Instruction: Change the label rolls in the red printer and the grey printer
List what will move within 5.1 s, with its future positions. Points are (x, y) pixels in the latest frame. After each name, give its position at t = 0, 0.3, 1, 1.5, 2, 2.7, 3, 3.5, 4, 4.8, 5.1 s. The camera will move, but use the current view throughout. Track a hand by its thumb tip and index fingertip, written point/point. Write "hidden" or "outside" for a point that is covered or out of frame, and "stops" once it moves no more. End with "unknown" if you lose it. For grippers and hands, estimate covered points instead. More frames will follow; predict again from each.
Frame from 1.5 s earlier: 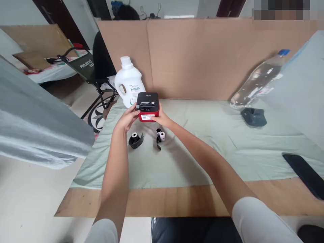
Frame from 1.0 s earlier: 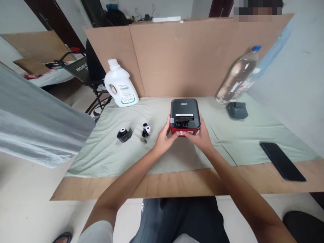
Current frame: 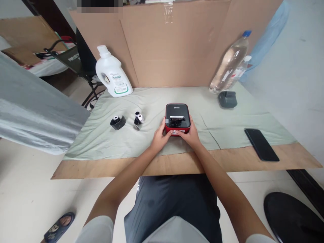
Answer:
thin black label roll: hidden hidden hidden hidden hidden hidden hidden (176, 113) (151, 122) (105, 106) (117, 107)
left hand: (172, 130)/(165, 116) (173, 132)/(166, 118) (173, 132)/(170, 125) (173, 133)/(168, 125) (173, 132)/(169, 119) (174, 133)/(173, 124) (174, 133)/(173, 124) (160, 126)/(162, 127) (151, 127)/(150, 118) (112, 103)/(108, 101) (123, 106)/(120, 104)
right hand: (175, 131)/(184, 115) (175, 132)/(186, 114) (177, 131)/(185, 119) (176, 130)/(183, 120) (185, 126)/(184, 116) (183, 111)/(179, 113) (179, 117)/(175, 118) (176, 114)/(172, 111) (149, 125)/(149, 122) (142, 139)/(141, 138) (142, 137)/(142, 137)

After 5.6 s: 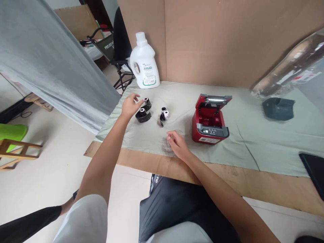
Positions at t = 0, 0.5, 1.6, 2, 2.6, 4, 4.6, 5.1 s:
thin black label roll: (146, 103) (146, 103) (146, 103) (146, 103) (146, 103) (146, 103) (147, 106) (151, 119)
thick black label roll: (143, 115) (143, 115) (211, 144) (214, 121) (214, 122) hidden hidden hidden
left hand: (144, 101)/(141, 98) (144, 116)/(141, 111) (206, 145)/(209, 131) (220, 154)/(221, 135) (213, 141)/(222, 139) (196, 124)/(196, 118) (148, 105)/(149, 100) (182, 120)/(180, 113)
right hand: (168, 137)/(166, 136) (169, 137)/(168, 136) (212, 145)/(212, 139) (213, 121)/(207, 119) (231, 99)/(231, 99) (224, 124)/(222, 114) (225, 124)/(222, 115) (229, 130)/(222, 121)

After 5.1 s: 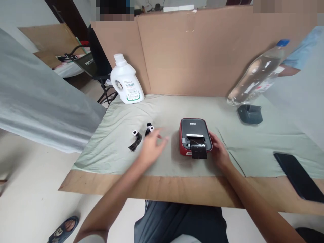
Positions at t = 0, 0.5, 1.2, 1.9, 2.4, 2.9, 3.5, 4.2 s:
red printer with black lid: (194, 137) (169, 107) (133, 106) (136, 105) stops
small grey printer: (250, 115) (250, 115) (250, 115) (250, 115) (249, 113) (195, 125) (191, 132) (192, 135)
left hand: (167, 136)/(164, 128) (158, 105)/(160, 104) (126, 102)/(126, 105) (174, 164)/(178, 152) (176, 182)/(183, 168) (176, 181)/(183, 170) (176, 183)/(183, 173) (185, 130)/(186, 126)
right hand: (212, 140)/(205, 131) (173, 124)/(181, 101) (138, 112)/(137, 100) (223, 113)/(233, 105) (239, 118)/(261, 115) (190, 132)/(202, 126) (183, 140)/(201, 132) (195, 136)/(197, 124)

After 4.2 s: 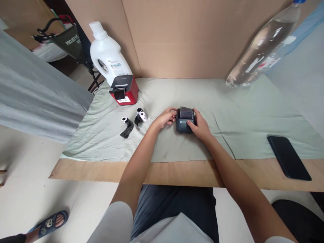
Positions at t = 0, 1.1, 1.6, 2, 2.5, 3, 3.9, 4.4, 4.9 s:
left hand: (177, 115)/(179, 111) (177, 119)/(179, 111) (176, 117)/(179, 119) (174, 116)/(181, 114) (183, 114)/(186, 106) (184, 92)/(181, 97) (184, 113)/(187, 111) (188, 116)/(186, 112) (184, 114)/(187, 112)
right hand: (187, 121)/(191, 109) (188, 121)/(192, 109) (188, 121)/(191, 108) (190, 122)/(188, 113) (194, 125)/(193, 110) (201, 126)/(188, 119) (211, 114)/(203, 112) stops

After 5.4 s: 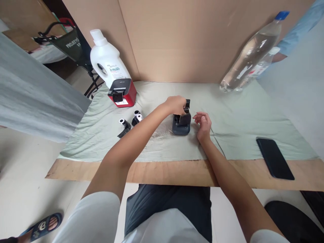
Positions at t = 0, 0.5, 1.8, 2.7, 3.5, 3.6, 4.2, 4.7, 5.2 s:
thin black label roll: (125, 125) (125, 125) (125, 125) (139, 135) (184, 120) (183, 119) (182, 120) (181, 120) (181, 123)
black label roll with long tail: (184, 112) (133, 121) (110, 124) stops
left hand: (182, 114)/(182, 111) (133, 118)/(131, 116) (115, 123)/(109, 113) (137, 129)/(138, 123) (187, 132)/(187, 139) (188, 129)/(190, 136) (187, 127)/(189, 135) (187, 128)/(188, 135) (187, 130)/(188, 137)
right hand: (203, 116)/(197, 115) (203, 116)/(197, 114) (200, 115)/(196, 114) (190, 122)/(186, 123) (187, 117)/(183, 112) (186, 116)/(181, 111) (184, 116)/(180, 112) (184, 117)/(181, 115) (184, 108)/(183, 104)

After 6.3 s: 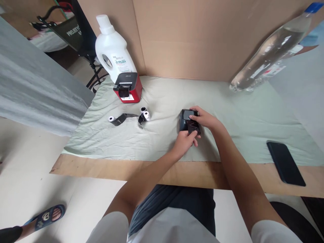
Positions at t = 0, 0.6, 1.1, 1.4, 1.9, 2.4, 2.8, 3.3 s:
small grey printer: (189, 121) (189, 121) (190, 123) (190, 122) (191, 122) (191, 121) (202, 113) (257, 103)
left hand: (196, 131)/(199, 138) (197, 132)/(197, 140) (183, 124)/(186, 120) (180, 124)/(184, 116) (185, 125)/(184, 117) (191, 133)/(190, 117) (198, 126)/(199, 112) (249, 115)/(254, 101)
right hand: (189, 116)/(188, 110) (189, 116)/(191, 109) (194, 116)/(193, 108) (195, 117)/(194, 110) (196, 117)/(192, 111) (198, 115)/(195, 110) (208, 108)/(201, 104) (265, 94)/(253, 97)

